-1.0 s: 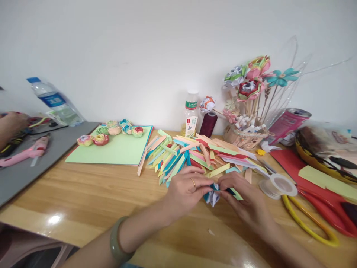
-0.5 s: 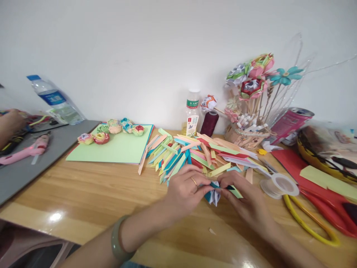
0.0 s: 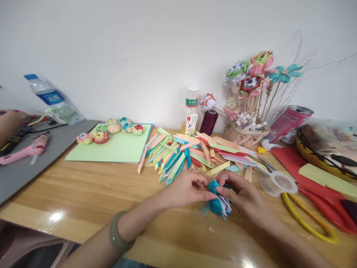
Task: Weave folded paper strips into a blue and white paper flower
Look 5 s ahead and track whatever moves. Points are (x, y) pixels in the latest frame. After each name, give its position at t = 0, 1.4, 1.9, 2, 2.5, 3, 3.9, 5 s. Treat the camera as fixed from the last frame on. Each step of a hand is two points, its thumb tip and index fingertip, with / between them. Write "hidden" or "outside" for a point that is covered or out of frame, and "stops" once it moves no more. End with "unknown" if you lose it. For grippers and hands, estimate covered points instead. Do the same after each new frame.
blue and white paper flower: (220, 201) (209, 200) (210, 200) (210, 200) (211, 201) (212, 199) (213, 178) (225, 181)
left hand: (217, 198)/(209, 195) (212, 194)/(206, 187) (206, 190)/(207, 186) (207, 190)/(206, 186) (206, 189)/(208, 186) (203, 190)/(203, 192) (208, 189)/(213, 190) (203, 186)/(210, 192)
right hand: (216, 187)/(220, 191) (207, 193)/(211, 189) (206, 191)/(211, 190) (207, 190)/(211, 190) (212, 188)/(210, 189) (215, 188)/(211, 188) (221, 184)/(221, 189) (235, 169)/(235, 174)

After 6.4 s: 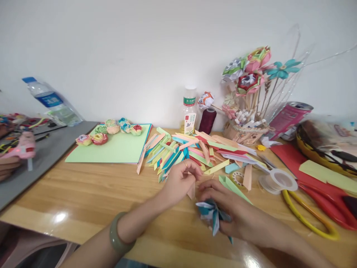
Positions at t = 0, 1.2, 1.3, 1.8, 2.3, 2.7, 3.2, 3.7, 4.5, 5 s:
blue and white paper flower: (212, 214) (200, 188) (202, 188) (210, 195) (209, 194) (210, 196) (213, 199) stops
left hand: (193, 178)/(199, 177) (212, 180)/(204, 178) (213, 181)/(205, 178) (208, 188)/(209, 182) (210, 188)/(209, 181) (212, 189)/(208, 185) (211, 191)/(206, 187) (210, 191)/(208, 190) (210, 190)/(209, 190) (211, 189)/(212, 191)
right hand: (220, 219)/(198, 208) (210, 205)/(204, 195) (213, 195)/(206, 195) (216, 185)/(214, 188) (217, 185)/(214, 184) (219, 188)/(218, 189) (216, 189)/(216, 188) (213, 192)/(217, 191) (217, 193)/(223, 202) (217, 192)/(223, 202)

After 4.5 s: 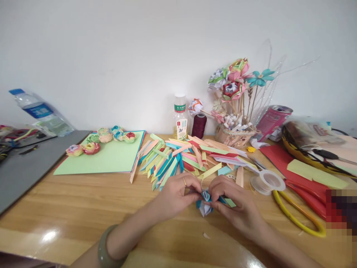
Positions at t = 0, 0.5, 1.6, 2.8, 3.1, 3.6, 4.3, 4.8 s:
blue and white paper flower: (205, 204) (205, 203) (207, 210) (199, 205) (199, 205) (200, 204) (203, 206) (199, 182)
left hand: (201, 195)/(201, 195) (202, 194)/(203, 196) (207, 204)/(200, 195) (199, 198)/(198, 192) (198, 197)/(198, 192) (200, 195)/(198, 192) (204, 187)/(201, 185) (197, 190)/(201, 192)
right hand: (208, 198)/(214, 207) (208, 197)/(213, 206) (206, 193)/(214, 197) (198, 198)/(202, 195) (199, 196)/(203, 196) (202, 194)/(202, 197) (209, 191)/(205, 196) (204, 184)/(206, 188)

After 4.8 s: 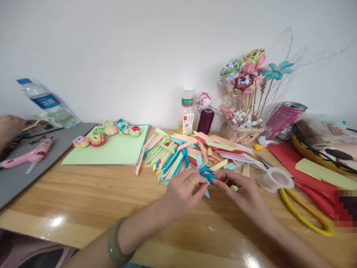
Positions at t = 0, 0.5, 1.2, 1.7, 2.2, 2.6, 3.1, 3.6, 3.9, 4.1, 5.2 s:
blue and white paper flower: (207, 176) (207, 174) (207, 175) (207, 175) (212, 186) (212, 193) (212, 189) (210, 189) (210, 189) (210, 190) (211, 199)
left hand: (205, 185)/(208, 186) (202, 175)/(203, 178) (200, 172)/(201, 174) (200, 171)/(199, 173) (209, 172)/(202, 172) (206, 184)/(205, 178) (207, 181)/(209, 177) (206, 182)/(208, 181) (207, 183)/(207, 181) (207, 184)/(207, 184) (211, 187)/(212, 188)
right hand: (212, 179)/(213, 183) (213, 177)/(217, 186) (216, 177)/(216, 185) (217, 177)/(219, 186) (238, 167)/(236, 167) (210, 179)/(212, 179) (215, 184)/(212, 179) (214, 185)/(214, 183) (215, 186)/(215, 186) (214, 186)/(213, 181) (211, 190)/(217, 188)

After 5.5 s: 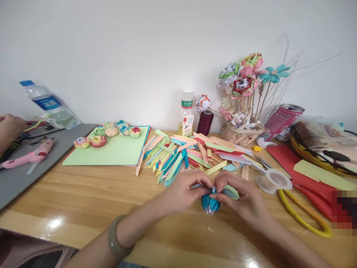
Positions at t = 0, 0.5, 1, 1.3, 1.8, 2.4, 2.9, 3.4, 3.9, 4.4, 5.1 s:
blue and white paper flower: (211, 202) (212, 209) (207, 207) (207, 206) (206, 204) (206, 203) (204, 203) (202, 199) (203, 201) (207, 203) (208, 173)
left hand: (210, 190)/(212, 190) (215, 197)/(209, 190) (212, 198)/(205, 193) (212, 197)/(205, 188) (211, 194)/(204, 185) (209, 193)/(203, 185) (205, 190)/(203, 187) (204, 187)/(204, 189) (203, 192)/(204, 189) (207, 185)/(208, 185) (203, 183)/(206, 187)
right hand: (211, 192)/(218, 195) (213, 194)/(215, 194) (208, 193)/(210, 192) (207, 192)/(210, 191) (206, 193)/(211, 190) (205, 192)/(209, 191) (207, 193)/(206, 197) (208, 194)/(207, 198) (209, 193)/(209, 198) (211, 190)/(208, 193) (213, 184)/(217, 187)

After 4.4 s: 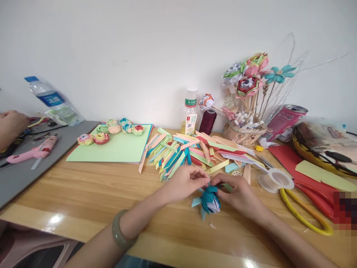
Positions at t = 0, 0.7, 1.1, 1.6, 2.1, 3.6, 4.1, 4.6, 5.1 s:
blue and white paper flower: (210, 200) (211, 171) (213, 173) (213, 174) (212, 182) (212, 196) (214, 194) (224, 200) (214, 192)
left hand: (210, 183)/(211, 183) (206, 181)/(210, 184) (207, 179)/(207, 181) (207, 175)/(204, 175) (204, 165)/(198, 165) (211, 182)/(205, 181) (212, 184)/(208, 181) (216, 191)/(217, 187) (213, 188)/(213, 185)
right hand: (214, 188)/(211, 191) (216, 182)/(220, 185) (219, 178)/(223, 186) (219, 176)/(224, 184) (231, 167)/(234, 177) (210, 183)/(219, 186) (213, 176)/(218, 183) (217, 176)/(219, 179) (219, 175)/(215, 172)

